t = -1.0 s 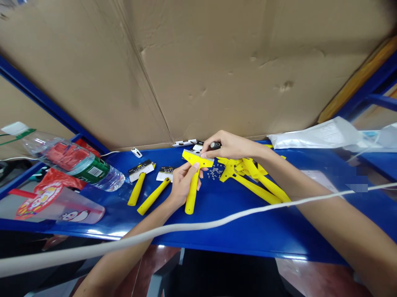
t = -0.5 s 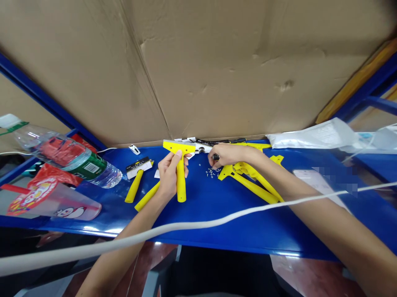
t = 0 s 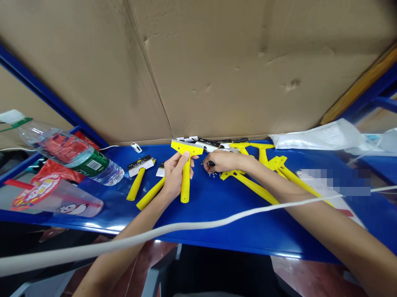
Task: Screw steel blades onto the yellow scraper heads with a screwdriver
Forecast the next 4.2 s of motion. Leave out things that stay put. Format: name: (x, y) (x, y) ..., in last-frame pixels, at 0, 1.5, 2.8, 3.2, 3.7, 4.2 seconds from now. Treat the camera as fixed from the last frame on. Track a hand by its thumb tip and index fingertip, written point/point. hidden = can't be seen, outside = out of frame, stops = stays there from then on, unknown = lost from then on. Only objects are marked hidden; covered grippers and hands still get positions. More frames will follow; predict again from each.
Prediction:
yellow scraper: (186, 167) (194, 172) (184, 167) (194, 177) (197, 185) (203, 192)
black and yellow screwdriver: (211, 164) (212, 147) (204, 163) (210, 146) (208, 154) (225, 159)
left hand: (189, 152)/(192, 160) (200, 158)/(202, 164) (189, 151)/(191, 156) (204, 160)/(205, 167) (211, 168)/(212, 174) (217, 176)/(219, 184)
right hand: (211, 172)/(210, 174) (203, 160)/(202, 152) (204, 168)/(202, 169) (203, 153)/(202, 155) (203, 162)/(202, 163) (212, 165)/(213, 158)

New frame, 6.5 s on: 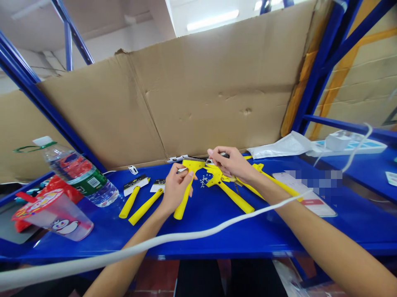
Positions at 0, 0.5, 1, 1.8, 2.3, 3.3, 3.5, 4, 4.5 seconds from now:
yellow scraper: (187, 187) (181, 184) (179, 184) (178, 185) (179, 186) (184, 192) stops
black and yellow screwdriver: (222, 155) (222, 157) (215, 173) hidden hidden (208, 182) (209, 179) (210, 175) (213, 154)
left hand: (195, 171)/(186, 171) (188, 168)/(180, 163) (187, 170)/(181, 167) (185, 171)/(181, 170) (186, 172)/(183, 171) (193, 179)/(190, 177) (193, 178)/(190, 176) (191, 177)/(188, 176) (188, 175)/(186, 174)
right hand: (206, 151)/(215, 162) (204, 156)/(205, 163) (207, 175)/(207, 176) (203, 183)/(203, 184) (203, 188)/(205, 190) (202, 179)/(204, 180) (202, 178)/(203, 179) (201, 177)/(201, 176) (212, 154)/(218, 144)

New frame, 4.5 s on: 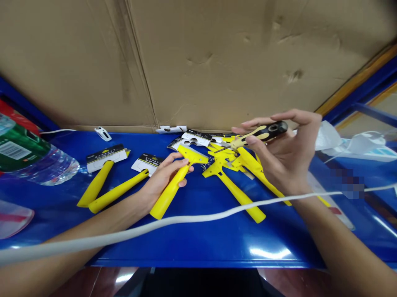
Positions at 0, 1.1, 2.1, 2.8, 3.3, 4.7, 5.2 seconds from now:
black and yellow screwdriver: (251, 138) (240, 149) (236, 149) (236, 151) (237, 149) (233, 146) (233, 148)
right hand: (249, 138)/(268, 122) (230, 157)/(248, 135) (229, 151)/(241, 139) (226, 154)/(241, 141) (227, 157)/(244, 134) (230, 152)/(243, 132) (229, 150)/(240, 139)

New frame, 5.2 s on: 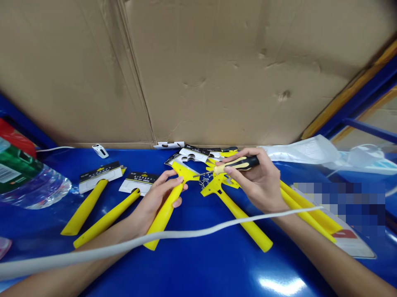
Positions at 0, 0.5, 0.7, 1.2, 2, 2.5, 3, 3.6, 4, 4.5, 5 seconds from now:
yellow scraper: (171, 200) (171, 201) (171, 199) (171, 199) (167, 195) (168, 195) (174, 200) (177, 206) stops
black and yellow screwdriver: (230, 167) (232, 165) (232, 166) (230, 167) (236, 162) (235, 162) (255, 157) (239, 166) stops
left hand: (186, 178)/(179, 173) (186, 178)/(179, 174) (185, 178)/(178, 173) (184, 177)/(177, 173) (180, 172)/(174, 167) (182, 173)/(175, 168) (188, 180)/(184, 175) (195, 185)/(192, 184) (194, 187)/(192, 183) stops
right hand: (226, 169)/(237, 157) (228, 170)/(239, 153) (227, 167)/(240, 158) (226, 171)/(240, 159) (229, 164)/(242, 151) (228, 165)/(239, 152) (245, 158)/(269, 147) (234, 169)/(251, 154) (232, 169)/(250, 157) (231, 170)/(249, 157) (235, 170)/(253, 157)

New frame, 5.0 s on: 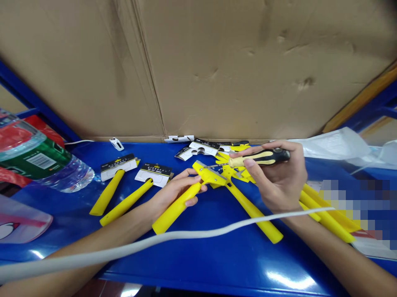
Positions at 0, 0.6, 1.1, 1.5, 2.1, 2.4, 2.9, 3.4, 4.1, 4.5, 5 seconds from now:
black and yellow screwdriver: (252, 159) (255, 163) (244, 163) (240, 168) (248, 167) (250, 167) (247, 173) (248, 170) (247, 175) (254, 170) (251, 172)
left hand: (203, 177)/(202, 173) (207, 180)/(201, 177) (205, 177)/(197, 172) (205, 176)/(195, 171) (206, 178)/(197, 174) (205, 177)/(196, 172) (205, 177)/(197, 173) (207, 179)/(197, 173) (207, 179)/(198, 175) stops
right hand: (248, 162)/(267, 149) (239, 171)/(270, 149) (233, 173)/(255, 152) (231, 176)/(250, 156) (243, 177)/(260, 151) (242, 177)/(260, 152) (237, 181)/(253, 168) (242, 181)/(258, 158) (235, 183)/(258, 166) (238, 181)/(264, 157) (236, 182)/(259, 161)

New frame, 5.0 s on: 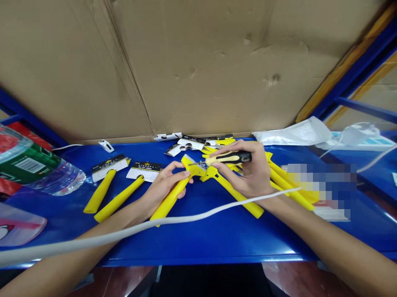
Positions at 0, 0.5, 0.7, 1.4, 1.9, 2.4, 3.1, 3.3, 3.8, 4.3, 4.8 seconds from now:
right hand: (213, 169)/(228, 148) (214, 165)/(225, 147) (213, 167)/(223, 147) (213, 166)/(225, 154) (214, 168)/(225, 155) (212, 168)/(221, 153) (212, 173)/(221, 152) (210, 171)/(222, 151) (212, 163)/(233, 144) (209, 174)/(228, 155) (216, 166)/(240, 148)

